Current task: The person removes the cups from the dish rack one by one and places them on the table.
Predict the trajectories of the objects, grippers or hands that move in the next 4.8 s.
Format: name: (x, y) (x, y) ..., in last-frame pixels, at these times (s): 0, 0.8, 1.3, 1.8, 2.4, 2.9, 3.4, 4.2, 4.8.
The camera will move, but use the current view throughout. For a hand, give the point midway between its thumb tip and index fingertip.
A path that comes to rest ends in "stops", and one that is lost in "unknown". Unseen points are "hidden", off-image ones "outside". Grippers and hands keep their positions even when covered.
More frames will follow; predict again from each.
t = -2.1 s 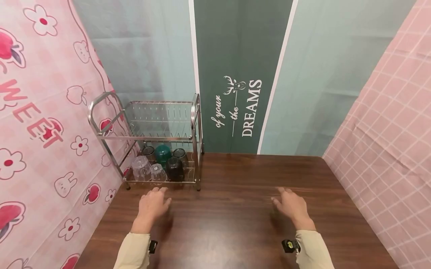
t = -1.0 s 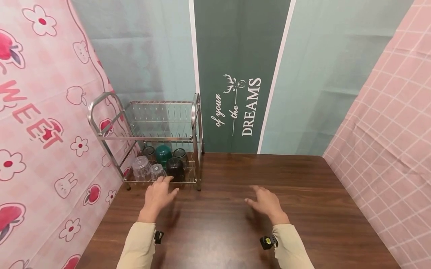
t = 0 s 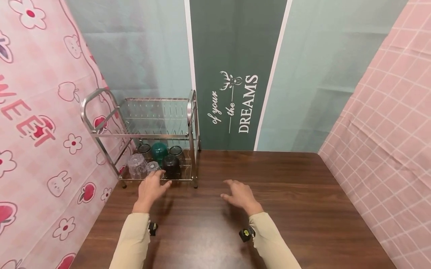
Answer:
dark brown cup: (172, 167) (172, 167) (172, 167) (172, 165) (173, 164) (172, 160) (172, 164) (175, 171) (182, 180)
left hand: (170, 178) (168, 171) (170, 163) (174, 160) (175, 158) (174, 154) (173, 158) (173, 167) (176, 176)
right hand: (227, 190) (216, 188) (211, 184) (208, 180) (205, 181) (204, 176) (205, 180) (208, 183) (213, 180)

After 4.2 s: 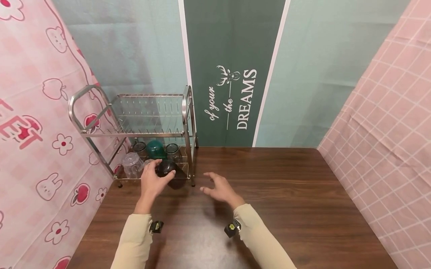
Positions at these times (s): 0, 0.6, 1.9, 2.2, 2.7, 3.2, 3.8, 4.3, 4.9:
dark brown cup: (170, 171) (178, 180) (193, 188) (193, 188) (199, 184) (207, 180) (212, 176) (214, 173) (216, 167)
left hand: (169, 167) (172, 176) (184, 189) (184, 187) (185, 186) (184, 183) (179, 181) (175, 178) (168, 173)
right hand: (206, 183) (211, 180) (208, 182) (209, 180) (213, 179) (219, 174) (218, 170) (218, 168) (218, 162)

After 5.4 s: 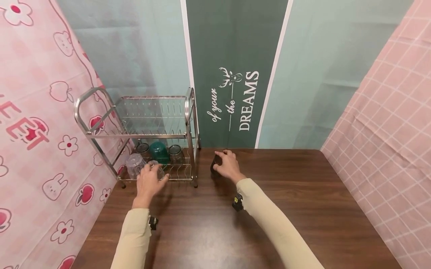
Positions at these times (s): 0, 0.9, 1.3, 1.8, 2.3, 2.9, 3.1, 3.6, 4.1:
left hand: (167, 172) (163, 167) (163, 168) (162, 167) (161, 166) (158, 163) (160, 164) (163, 167) (166, 172)
right hand: (219, 160) (218, 156) (218, 157) (216, 157) (216, 157) (215, 154) (215, 156) (214, 163) (217, 170)

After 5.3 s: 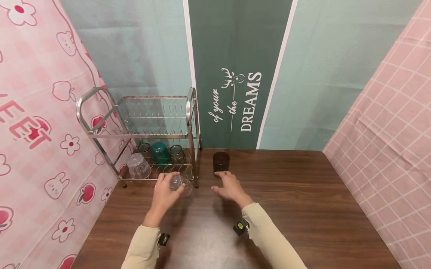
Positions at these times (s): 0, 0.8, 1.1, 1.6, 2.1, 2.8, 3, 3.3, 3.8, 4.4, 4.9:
small clear glass: (181, 185) (194, 188) (199, 189) (200, 191) (205, 190) (222, 186) (226, 184) (230, 181) (235, 174) (239, 168) (239, 166)
left hand: (184, 182) (189, 187) (192, 189) (196, 190) (193, 185) (188, 178) (187, 174) (185, 170) (184, 164) (182, 157) (186, 154)
right hand: (217, 181) (214, 181) (212, 182) (210, 186) (215, 185) (230, 179) (232, 177) (233, 176) (237, 171) (240, 165) (240, 162)

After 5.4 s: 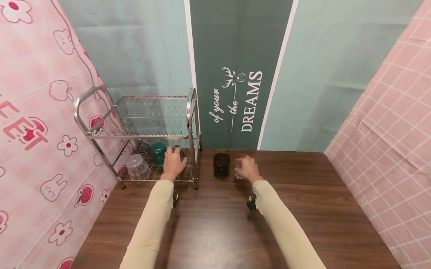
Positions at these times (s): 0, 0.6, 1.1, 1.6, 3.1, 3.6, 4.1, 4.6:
smoky gray glass: (178, 155) (178, 155) (179, 155) (180, 149) (176, 170) (181, 178) (187, 185) (197, 189)
left hand: (187, 153) (187, 152) (185, 153) (186, 145) (181, 168) (185, 176) (190, 183) (195, 189)
right hand: (241, 166) (240, 166) (240, 166) (239, 160) (232, 180) (225, 184) (218, 186) (218, 185)

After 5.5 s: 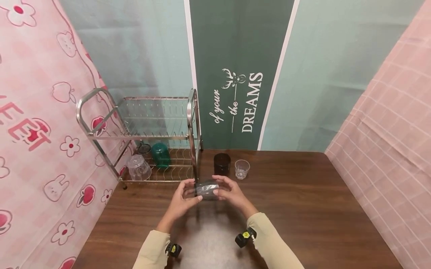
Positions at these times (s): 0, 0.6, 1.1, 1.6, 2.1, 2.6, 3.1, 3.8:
smoky gray glass: (207, 189) (221, 190) (233, 182) (241, 179) (247, 177) (252, 175) (256, 171) (257, 170)
left hand: (201, 191) (188, 180) (174, 170) (165, 166) (152, 163) (147, 161) (145, 160) (144, 158)
right hand: (218, 186) (229, 185) (239, 178) (246, 177) (250, 174) (254, 172) (258, 169) (259, 168)

